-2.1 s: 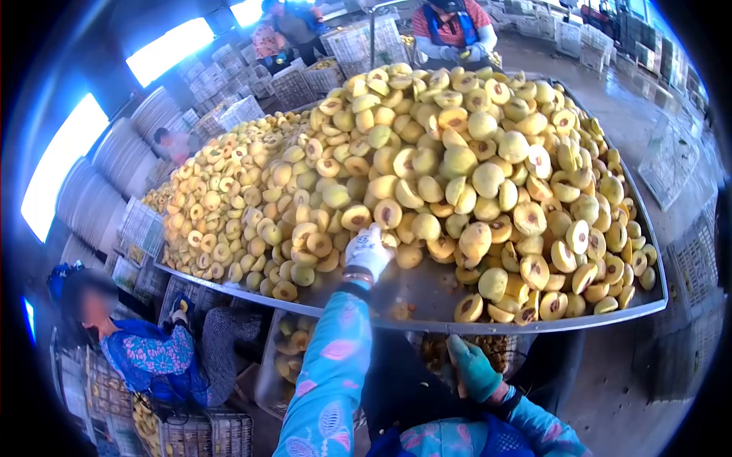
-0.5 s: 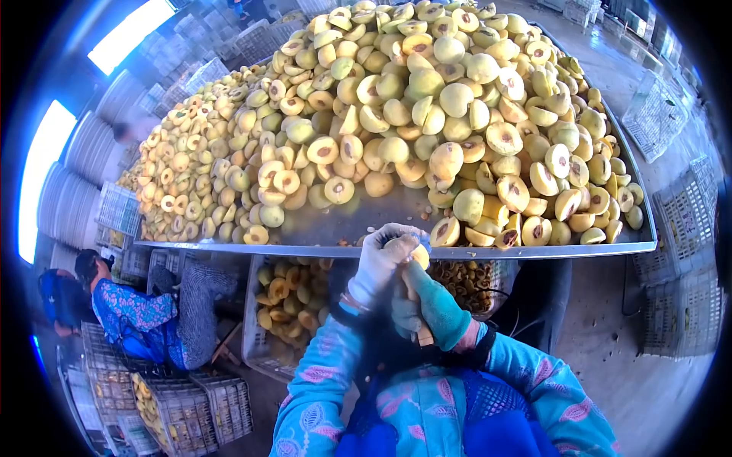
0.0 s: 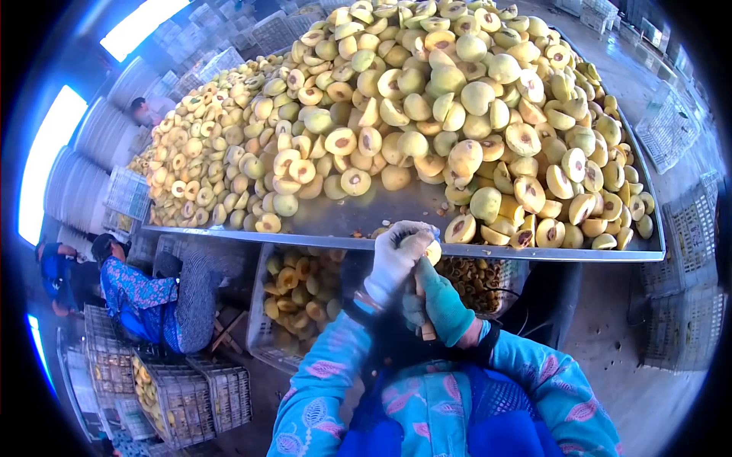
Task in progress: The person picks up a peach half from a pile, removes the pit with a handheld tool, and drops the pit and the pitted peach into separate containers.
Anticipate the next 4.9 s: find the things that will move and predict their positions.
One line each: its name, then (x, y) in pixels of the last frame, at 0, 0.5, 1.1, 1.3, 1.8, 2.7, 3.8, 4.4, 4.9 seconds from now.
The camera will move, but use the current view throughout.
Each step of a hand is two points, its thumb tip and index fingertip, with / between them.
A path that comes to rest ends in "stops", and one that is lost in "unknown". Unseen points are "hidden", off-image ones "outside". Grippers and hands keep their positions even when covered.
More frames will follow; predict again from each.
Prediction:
wooden-handled pitting tool: (422, 302) (422, 299) (413, 231) (409, 242) (418, 278) (424, 254) (426, 302) (450, 302) (430, 286)
yellow peach half: (429, 250) (343, 267) hidden hidden hidden hidden hidden hidden hidden
yellow peach half: (356, 182) (356, 182) (384, 200) (397, 223) (412, 236) (409, 229) (429, 247) hidden hidden
left hand: (426, 231)/(429, 229) (345, 251)/(338, 239) (388, 198)/(383, 184) (386, 206)/(398, 199) (406, 216)/(411, 213) (394, 222)/(391, 208) (429, 233)/(431, 228) (322, 220)/(310, 214) (346, 207)/(346, 182)
right hand: (422, 254)/(410, 289) (423, 267)/(418, 298) (408, 228)/(415, 234) (403, 236)/(416, 240) (410, 252)/(408, 260) (423, 249)/(424, 253) (423, 259)/(412, 284) (437, 277)/(430, 291) (422, 246)/(414, 272)

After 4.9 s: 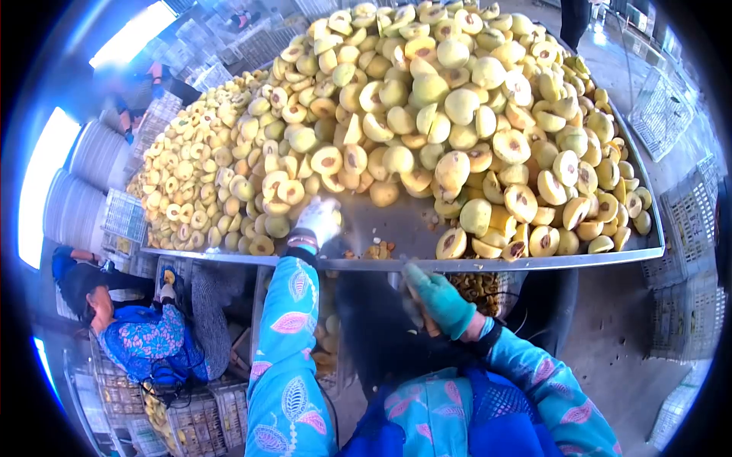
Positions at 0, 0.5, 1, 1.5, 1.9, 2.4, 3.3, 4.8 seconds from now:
wooden-handled pitting tool: (421, 306) (419, 261) (412, 273) (422, 311) (416, 328) (429, 321) (398, 280) (432, 317)
yellow peach half: (328, 210) (386, 254) (400, 254) (414, 257) (410, 272) hidden hidden hidden
yellow peach half: (327, 161) (327, 161) (327, 161) (327, 161) (327, 161) (327, 161) (392, 254) (304, 288)
left hand: (336, 226)/(335, 200) (367, 236)/(388, 225) (387, 235)/(395, 227) (405, 245)/(407, 232) (403, 255)/(411, 248) (327, 168)/(311, 151) (383, 239)/(383, 232) (294, 268)/(284, 266)
right hand: (410, 268)/(404, 292) (408, 258)/(420, 257) (408, 273)/(412, 271) (412, 269)/(404, 286) (409, 280)/(399, 314) (421, 290)/(419, 313) (390, 276)/(397, 277) (429, 287)/(424, 314)

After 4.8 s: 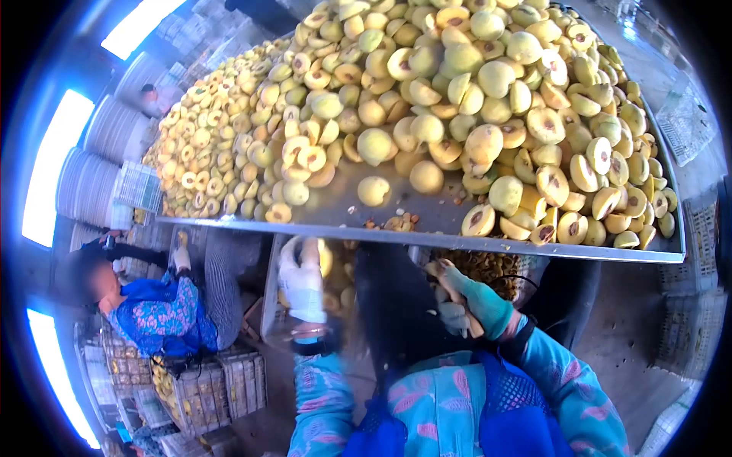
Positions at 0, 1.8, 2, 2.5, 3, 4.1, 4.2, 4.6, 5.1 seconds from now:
wooden-handled pitting tool: (455, 297) (461, 303) (451, 291) (423, 230) (431, 245) (438, 304) (439, 302) (448, 316) (472, 290)
yellow peach half: (375, 145) (375, 145) (377, 141) (409, 214) (421, 222) (446, 244) (449, 243) (369, 267) hidden
yellow peach half: (427, 176) (427, 176) (427, 176) (427, 176) (427, 176) (427, 176) (427, 176) (427, 176) (431, 191)
left hand: (312, 236)/(302, 234) (348, 219)/(328, 206) (388, 151)/(378, 125) (391, 199)/(401, 183) (418, 219)/(420, 202) (449, 232)/(452, 221) (449, 226)/(452, 216) (372, 255)/(373, 238) (432, 186)/(429, 164)
right hand: (454, 265)/(447, 294) (457, 270)/(449, 292) (447, 257)/(433, 285) (419, 230)/(430, 235) (430, 239)/(425, 242) (438, 254)/(429, 281) (441, 250)/(428, 281) (443, 278)/(441, 314) (475, 244)/(459, 263)

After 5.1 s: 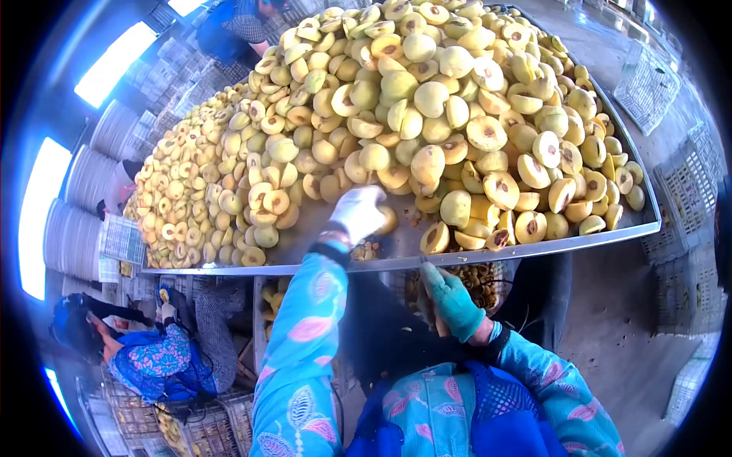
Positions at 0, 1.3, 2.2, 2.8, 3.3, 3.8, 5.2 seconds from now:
wooden-handled pitting tool: (432, 304) (410, 296) (427, 314) (399, 249) (387, 277) (415, 313) (402, 302)
yellow peach half: (382, 218) (397, 252) hidden hidden hidden hidden hidden
yellow peach half: hidden hidden hidden (366, 213) (383, 260) (317, 291) hidden
yellow peach half: hidden (362, 196) (362, 196) (362, 196) (362, 196) (362, 196) (393, 253)
left hand: (385, 213)/(380, 193) (386, 240)/(390, 223) (313, 277)/(302, 269) (361, 206)/(365, 188) (360, 240)/(376, 234) (328, 273)/(309, 262) (374, 241)/(380, 230)
right hand: (427, 261)/(416, 281) (398, 267)/(394, 280) (418, 280)/(414, 304) (395, 248)/(400, 252) (381, 278)/(388, 278) (406, 285)/(404, 312) (389, 270)/(386, 284)

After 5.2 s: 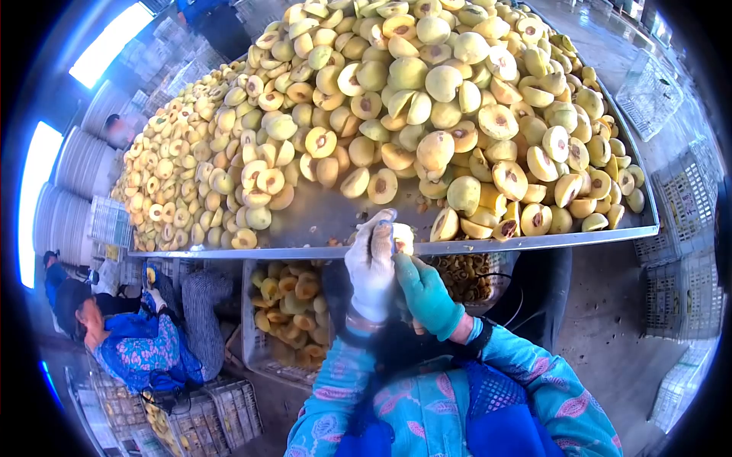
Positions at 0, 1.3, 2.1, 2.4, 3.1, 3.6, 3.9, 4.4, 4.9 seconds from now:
wooden-handled pitting tool: (408, 291) (404, 255) (409, 254) (406, 258) (411, 300) (407, 305) (386, 319) (423, 299) (449, 303)
yellow peach half: (382, 185) (390, 239) (390, 241) (397, 245) (406, 245) (396, 247) (366, 274) (287, 290) hidden
yellow peach half: hidden (401, 194) (401, 194) (401, 194) (401, 194) (401, 194) (401, 194) (401, 194) (412, 208)
left hand: (381, 224)/(386, 213) (369, 223)/(387, 215) (379, 227)/(383, 216) (380, 226)/(388, 219) (398, 231)/(400, 219) (388, 232)/(393, 222) (336, 256)/(359, 248) (308, 305)/(304, 289) (414, 204)/(400, 185)
right hand: (397, 256)/(391, 271) (394, 254)/(404, 254) (404, 261)/(413, 256) (402, 262)/(406, 260) (406, 256)/(393, 283) (398, 255)/(393, 290) (379, 281)/(373, 318) (410, 272)/(411, 296) (438, 263)/(423, 281)

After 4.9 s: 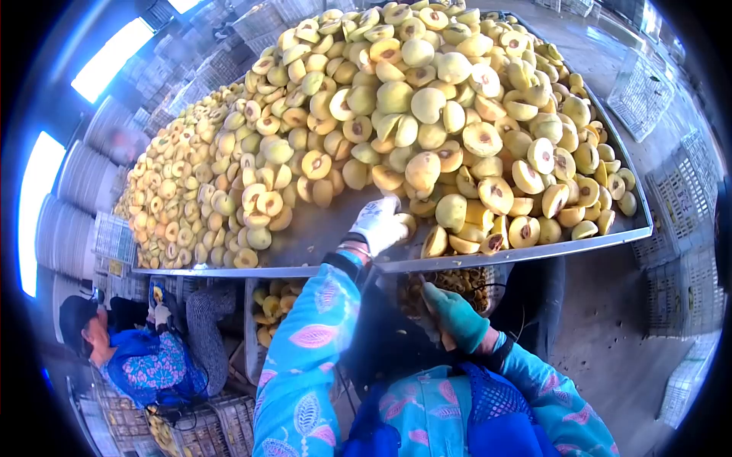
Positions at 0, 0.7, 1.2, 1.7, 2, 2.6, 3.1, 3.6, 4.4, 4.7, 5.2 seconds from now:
wooden-handled pitting tool: (437, 315) (396, 288) (412, 324) (405, 328) (405, 317) (394, 257) (386, 278) (396, 313) (399, 319) (365, 266) (375, 276)
yellow peach half: (403, 226) (392, 260) (406, 271) (332, 294) hidden hidden hidden hidden hidden hidden hidden
yellow peach half: hidden hidden hidden hidden hidden (361, 259) (383, 260) (390, 258) hidden hidden hidden
yellow peach half: hidden hidden hidden hidden hidden (297, 228) (297, 228) (297, 228) (303, 224) (328, 237) (364, 261)
left hand: (404, 223)/(391, 205) (380, 245)/(386, 237) (404, 251)/(408, 249) (345, 281)/(333, 269) (253, 209)/(239, 214) (352, 251)/(354, 238) (368, 243)/(373, 240) (383, 243)/(384, 236) (311, 222)/(291, 225) (336, 244)/(324, 229) (350, 247)/(357, 240)
right hand: (426, 278)/(412, 295) (390, 280)/(395, 284) (400, 286)/(392, 305) (401, 293)/(398, 327) (393, 288)/(393, 313) (384, 250)/(385, 264) (382, 279)/(380, 282) (391, 271)/(376, 289) (389, 289)/(388, 314) (358, 270)/(368, 274) (368, 278)/(374, 279)

